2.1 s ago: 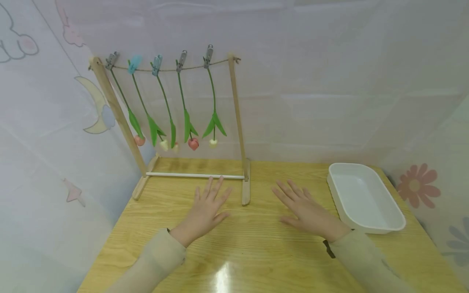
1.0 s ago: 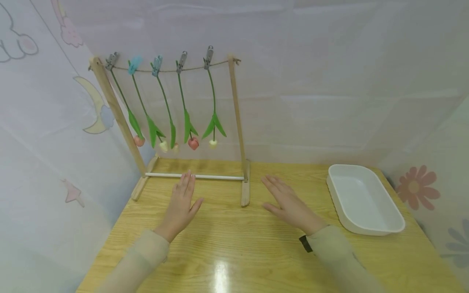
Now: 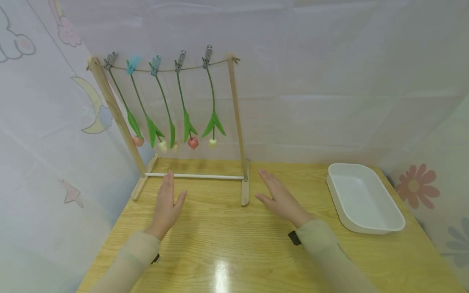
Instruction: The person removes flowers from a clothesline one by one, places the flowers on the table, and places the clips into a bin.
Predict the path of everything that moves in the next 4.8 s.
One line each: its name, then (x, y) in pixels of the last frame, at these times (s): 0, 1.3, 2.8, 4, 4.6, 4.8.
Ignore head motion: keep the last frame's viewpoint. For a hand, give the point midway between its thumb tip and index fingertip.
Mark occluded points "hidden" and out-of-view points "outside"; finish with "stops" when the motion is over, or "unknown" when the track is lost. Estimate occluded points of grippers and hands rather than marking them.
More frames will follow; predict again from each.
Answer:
left hand: (182, 182) (159, 170) (132, 155) (123, 139) (126, 133) (124, 133)
right hand: (263, 183) (253, 166) (248, 141) unknown

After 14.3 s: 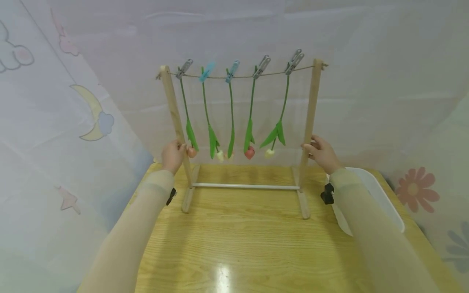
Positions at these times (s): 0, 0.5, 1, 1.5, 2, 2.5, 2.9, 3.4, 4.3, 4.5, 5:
left hand: (188, 146) (188, 148) (189, 147) (189, 148) (189, 147) (188, 149) (191, 148) (187, 141) (181, 131) (182, 127) (183, 125)
right hand: (310, 139) (311, 140) (310, 139) (311, 141) (311, 140) (312, 140) (315, 138) (317, 138) (324, 120) (322, 116) (302, 110)

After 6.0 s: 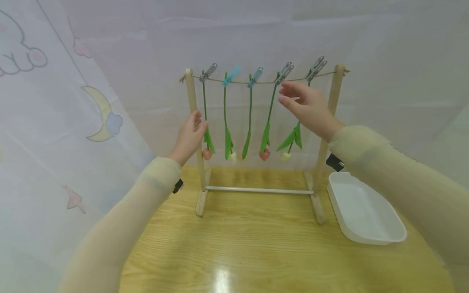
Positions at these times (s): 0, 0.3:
right hand: (285, 90) (273, 89)

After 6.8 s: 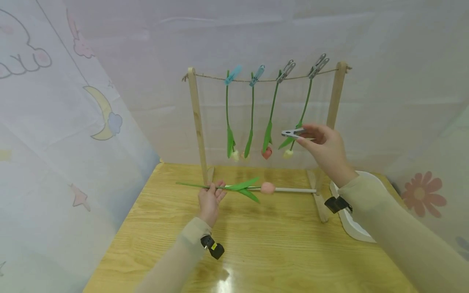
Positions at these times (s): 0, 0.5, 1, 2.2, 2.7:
pale pink tulip: (227, 188) (232, 196) (235, 200) (246, 204) (250, 203)
grey clothespin: (293, 133) (306, 143) (316, 151) (334, 166) (339, 169)
left hand: (219, 183) (224, 191) (231, 199) (240, 201) (244, 201)
right hand: (304, 132) (318, 142) (327, 150) (346, 167) (352, 170)

